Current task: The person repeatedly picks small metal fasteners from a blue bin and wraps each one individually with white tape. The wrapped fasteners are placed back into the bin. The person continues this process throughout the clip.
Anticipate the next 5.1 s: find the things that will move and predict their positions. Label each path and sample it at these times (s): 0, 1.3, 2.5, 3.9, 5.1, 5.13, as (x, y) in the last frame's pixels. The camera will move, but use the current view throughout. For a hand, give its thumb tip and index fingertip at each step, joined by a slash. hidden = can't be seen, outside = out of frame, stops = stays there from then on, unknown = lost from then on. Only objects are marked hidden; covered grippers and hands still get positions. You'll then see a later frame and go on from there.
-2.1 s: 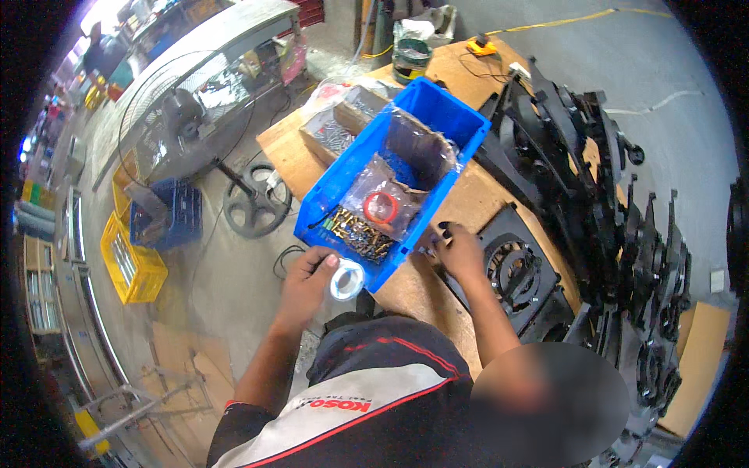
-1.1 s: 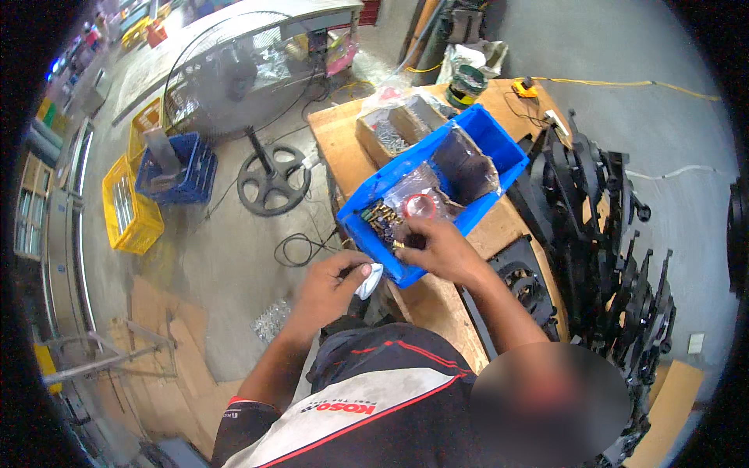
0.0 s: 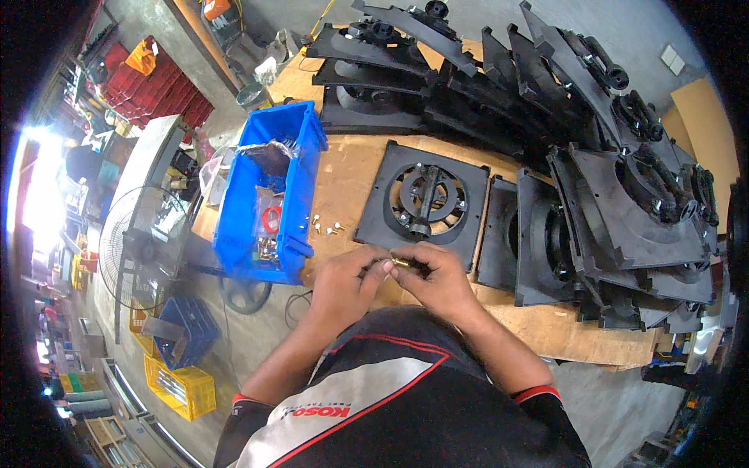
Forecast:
roll of white thread-seal tape: hidden (391, 299) (397, 297) (392, 299) (386, 274) (386, 274)
small brass threaded fitting: (399, 261) (396, 279) (401, 269) (396, 284) (393, 268) (393, 268)
left hand: (387, 264)/(385, 259) (382, 274)/(386, 278) (391, 277)/(388, 273) (399, 303)/(387, 286) (389, 273)/(386, 266) (389, 273)/(385, 266)
right hand: (392, 269)/(393, 253) (394, 288)/(389, 275) (399, 277)/(399, 264) (402, 285)/(401, 277) (397, 274)/(397, 262) (397, 274)/(397, 262)

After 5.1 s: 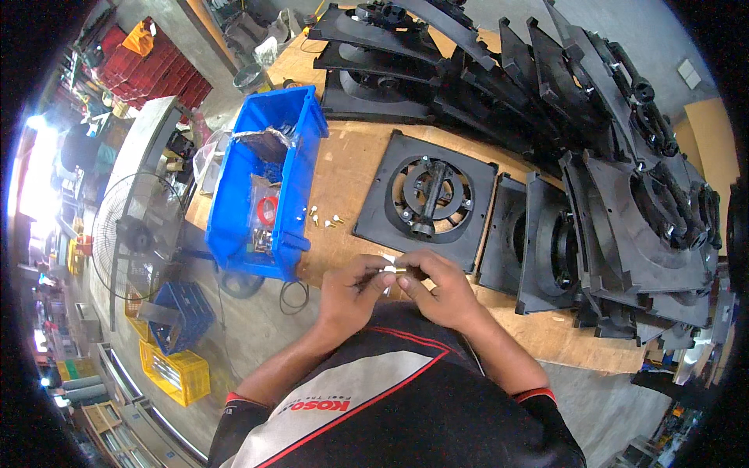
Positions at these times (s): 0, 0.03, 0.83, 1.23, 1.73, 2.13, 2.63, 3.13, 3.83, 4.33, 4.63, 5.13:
roll of white thread-seal tape: (387, 275) (387, 275) (388, 249) (385, 256) (390, 248) (388, 276) (387, 269) (380, 257) (379, 249) (379, 243) (374, 269) (375, 267)
small brass threaded fitting: (394, 269) (394, 269) (391, 259) (396, 257) (395, 260) (391, 252) (395, 256) (397, 255) (393, 256) (395, 253) (391, 260) (391, 261)
left hand: (390, 275)/(387, 266) (390, 275)/(387, 266) (393, 272)/(388, 253) (394, 271)/(391, 250) (394, 269)/(391, 249) (394, 267)/(392, 256) (397, 278)/(389, 258) (396, 270)/(390, 248) (391, 266)/(389, 251) (391, 266)/(386, 245) (388, 277)/(385, 263) (388, 281)/(382, 281)
right hand: (399, 277)/(400, 264) (399, 277)/(400, 263) (397, 261)/(399, 261) (405, 252)/(406, 266) (403, 248)/(400, 274) (397, 259)/(407, 255) (402, 259)/(408, 259) (407, 249)/(410, 272) (397, 263)/(401, 252) (403, 250)/(403, 263) (398, 256)/(405, 258) (399, 256)/(403, 259)

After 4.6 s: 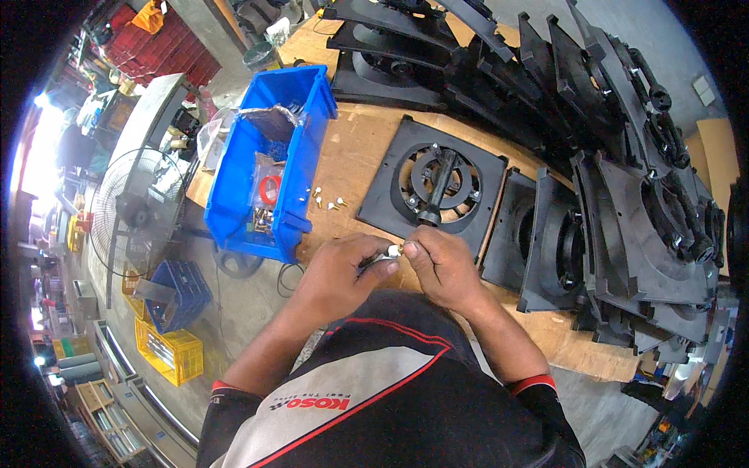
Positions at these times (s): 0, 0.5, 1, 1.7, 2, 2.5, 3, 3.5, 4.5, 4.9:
roll of white thread-seal tape: (378, 259) (379, 257) (380, 256) (416, 239) (392, 240) (381, 236) (365, 295) hidden hidden hidden
small brass threaded fitting: (396, 250) (396, 252) (400, 250) (421, 250) (427, 248) (417, 256) (386, 240) (363, 228) hidden hidden
left hand: (392, 268)/(389, 253) (392, 272)/(386, 272) (399, 261)/(395, 249) (412, 267)/(410, 254) (411, 262)/(406, 251) (398, 271)/(411, 253) (381, 321)/(374, 314) (270, 255)/(264, 250) (228, 265)/(232, 264) (236, 265)/(241, 265)
right hand: (404, 247)/(411, 249) (405, 247)/(409, 250) (411, 238)/(406, 261) (430, 231)/(426, 238) (439, 228)/(432, 257) (418, 248)/(417, 269) (388, 318)/(397, 321) (361, 235)/(359, 223) (274, 225)/(278, 222) (272, 224)/(277, 221)

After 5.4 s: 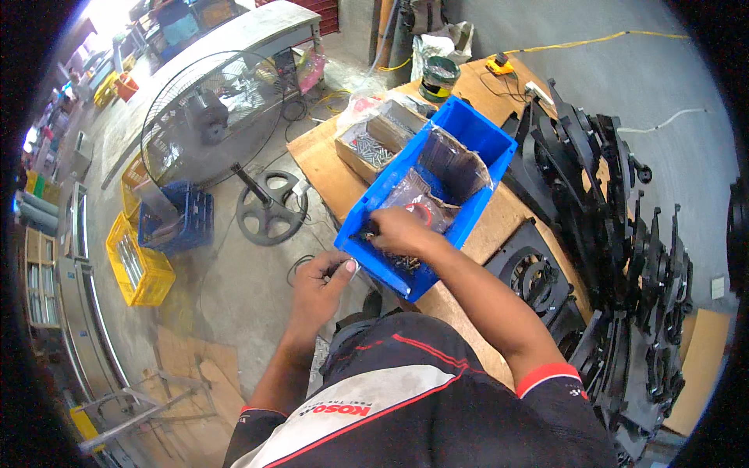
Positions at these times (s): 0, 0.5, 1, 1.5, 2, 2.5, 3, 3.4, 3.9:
roll of white thread-seal tape: hidden (430, 249) (450, 236) (467, 236) (464, 238) (449, 245) (455, 239) (452, 250) (460, 256)
small brass threaded fitting: hidden (453, 258) (473, 252) (475, 256) (467, 259) (455, 267) (475, 250) (476, 249) (474, 257)
left hand: (352, 264)/(352, 263) (440, 270)/(438, 259) (454, 260)/(455, 245) (470, 259)/(469, 240) (468, 262)/(459, 245) (463, 283)/(453, 259) (470, 265)/(466, 247) (470, 262)/(464, 250) (470, 269)/(467, 251)
right hand: (380, 242)/(380, 234) (452, 272)/(450, 256) (473, 263)/(473, 244) (477, 268)/(475, 248) (461, 275)/(464, 255) (465, 270)/(457, 272) (480, 248)/(477, 248) (478, 253)/(485, 249) (479, 258)/(478, 260)

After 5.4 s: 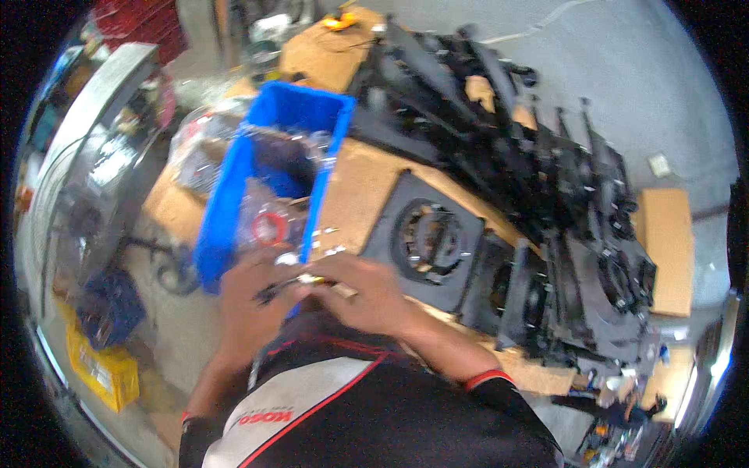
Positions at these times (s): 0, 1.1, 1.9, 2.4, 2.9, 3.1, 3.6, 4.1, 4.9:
roll of white thread-seal tape: (287, 262) (305, 254) (308, 255) (304, 256) (309, 252) (293, 249) (300, 255) (312, 253) (310, 252)
small brass threaded fitting: (310, 278) (325, 269) (328, 273) (323, 264) (333, 264) (320, 270) (328, 298) (337, 297) (347, 291)
left hand: (312, 289)/(304, 267) (322, 283)/(319, 259) (324, 289)/(318, 265) (319, 282)/(313, 259) (327, 281)/(316, 261) (323, 282)/(314, 256) (321, 296)/(320, 264) (337, 319)/(330, 279) (340, 311)/(328, 280)
right hand: (317, 287)/(309, 265) (334, 268)/(316, 261) (334, 272)/(320, 244) (327, 270)/(332, 268) (337, 260)/(332, 268) (333, 263)/(331, 279) (333, 294)/(343, 298) (341, 298)/(356, 300) (353, 294)/(337, 292)

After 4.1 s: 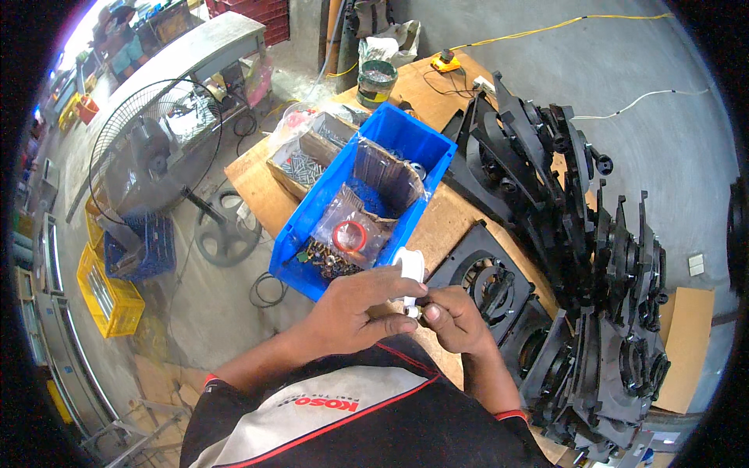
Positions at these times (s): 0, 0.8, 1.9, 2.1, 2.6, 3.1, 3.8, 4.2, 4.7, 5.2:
small brass threaded fitting: (414, 311) (424, 309) (430, 305) (426, 307) (421, 300) (428, 298) (428, 302) (425, 298) (416, 295) (421, 300)
left hand: (412, 330)/(418, 294) (416, 323)/(415, 294) (420, 319)/(411, 291) (419, 325)/(419, 293) (418, 317)/(413, 288) (418, 310)/(414, 288) (420, 314)/(417, 291) (416, 308)/(416, 289) (409, 305)/(411, 285) (414, 309)/(414, 289)
right hand: (422, 313)/(427, 319) (433, 311)/(412, 307) (441, 308)/(420, 310) (440, 296)/(424, 322) (409, 310)/(414, 295) (433, 311)/(416, 297) (436, 308)/(416, 304) (443, 293)/(427, 322) (422, 297)/(417, 296) (436, 301)/(415, 296)

